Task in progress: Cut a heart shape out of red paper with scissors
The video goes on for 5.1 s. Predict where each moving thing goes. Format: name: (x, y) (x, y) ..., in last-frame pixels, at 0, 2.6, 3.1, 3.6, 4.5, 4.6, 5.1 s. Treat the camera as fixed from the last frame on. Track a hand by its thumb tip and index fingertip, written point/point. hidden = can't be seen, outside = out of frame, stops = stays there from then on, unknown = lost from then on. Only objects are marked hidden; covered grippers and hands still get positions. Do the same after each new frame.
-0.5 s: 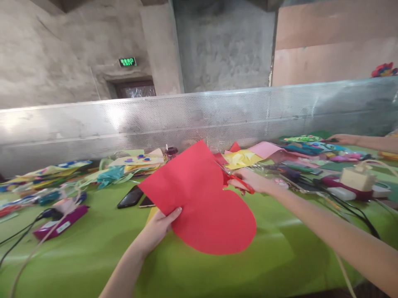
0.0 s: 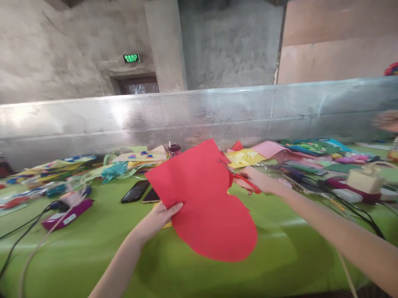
red paper heart: (204, 201) (188, 210) (187, 203) (184, 205) (184, 211) (184, 211) (183, 214)
red-handled scissors: (238, 177) hidden hidden (233, 189) (232, 193) stops
left hand: (183, 202)/(187, 197) (176, 186)/(181, 188) (175, 175)/(177, 174) (175, 176)/(178, 176) (180, 179)/(182, 179) (181, 180)/(183, 180) (183, 181)/(186, 181)

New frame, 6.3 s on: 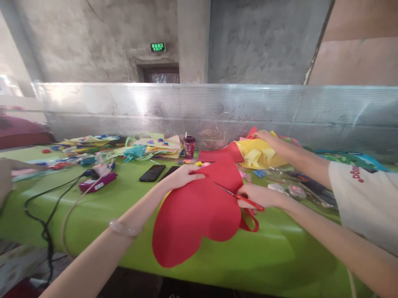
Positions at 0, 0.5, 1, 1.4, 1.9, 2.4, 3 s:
red paper heart: (199, 207) (203, 207) (202, 204) (203, 205) (204, 204) (205, 204) (208, 217)
left hand: (205, 175)/(208, 173) (215, 172)/(213, 172) (222, 172)/(218, 174) (222, 173)/(219, 175) (222, 175)/(222, 175) (214, 170)/(214, 172) (207, 188)/(220, 173)

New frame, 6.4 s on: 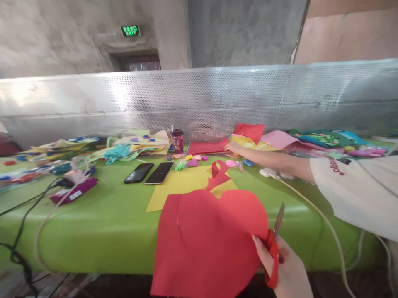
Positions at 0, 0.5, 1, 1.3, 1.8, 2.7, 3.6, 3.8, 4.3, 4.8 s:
red paper heart: (211, 240) (218, 156) (210, 146) (208, 146) (200, 138) (206, 137) (207, 143) stops
red-handled scissors: (274, 244) (263, 159) (259, 166) (250, 170) (240, 176) (235, 177) stops
right hand: (252, 232)/(254, 237) (248, 155)/(250, 160) (247, 162)/(252, 170) (239, 168)/(244, 173) (229, 172)/(233, 182) (227, 174)/(231, 181) (228, 177)/(234, 185) stops

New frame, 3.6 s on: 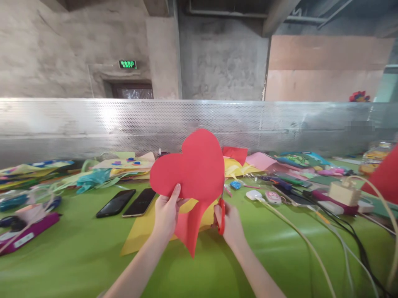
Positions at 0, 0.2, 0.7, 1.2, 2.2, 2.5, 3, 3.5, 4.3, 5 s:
right hand: (214, 205)/(221, 213) (214, 205)/(220, 214) (215, 205)/(219, 214) (215, 205)/(220, 215) (214, 205)/(219, 212) (213, 205)/(219, 214) (249, 227)/(248, 224) unknown

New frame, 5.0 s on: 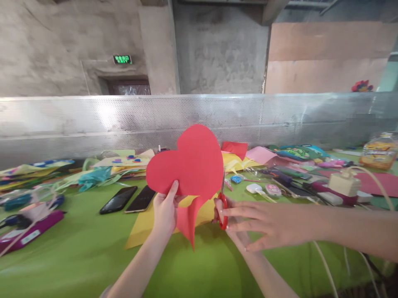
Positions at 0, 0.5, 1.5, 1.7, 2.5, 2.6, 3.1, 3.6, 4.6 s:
right hand: (254, 243)/(244, 247) (247, 255)/(236, 248) (251, 257)/(245, 259) (256, 260)/(248, 261) (211, 204)/(215, 214) (211, 204)/(213, 213) (211, 205)/(215, 214) (212, 201)/(216, 214) (214, 206)/(217, 215)

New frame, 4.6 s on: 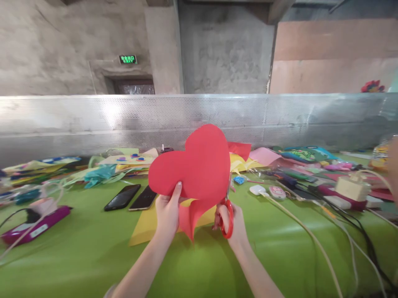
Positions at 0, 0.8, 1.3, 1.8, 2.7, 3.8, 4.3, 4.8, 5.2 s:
red paper heart: (194, 167) (194, 168) (195, 169) (196, 170) (187, 164) (181, 185) (178, 179) (181, 185) (184, 187)
red-handled scissors: (228, 207) (227, 205) (229, 206) (229, 205) (235, 201) (231, 183) (211, 198) (213, 196) (215, 196)
left hand: (181, 183)/(178, 178) (180, 183)/(179, 179) (182, 183)/(180, 179) (181, 184)/(180, 181) (177, 182)/(175, 178) (177, 184)/(175, 180) (168, 180)/(167, 175) (172, 185)/(169, 179) (174, 187)/(170, 180)
right hand: (217, 207)/(220, 216) (217, 202)/(221, 215) (218, 207)/(221, 214) (218, 204)/(222, 214) (224, 193)/(222, 207) (216, 182)/(221, 190) (206, 203)/(213, 212) (205, 198)/(207, 206) (207, 198)/(211, 200)

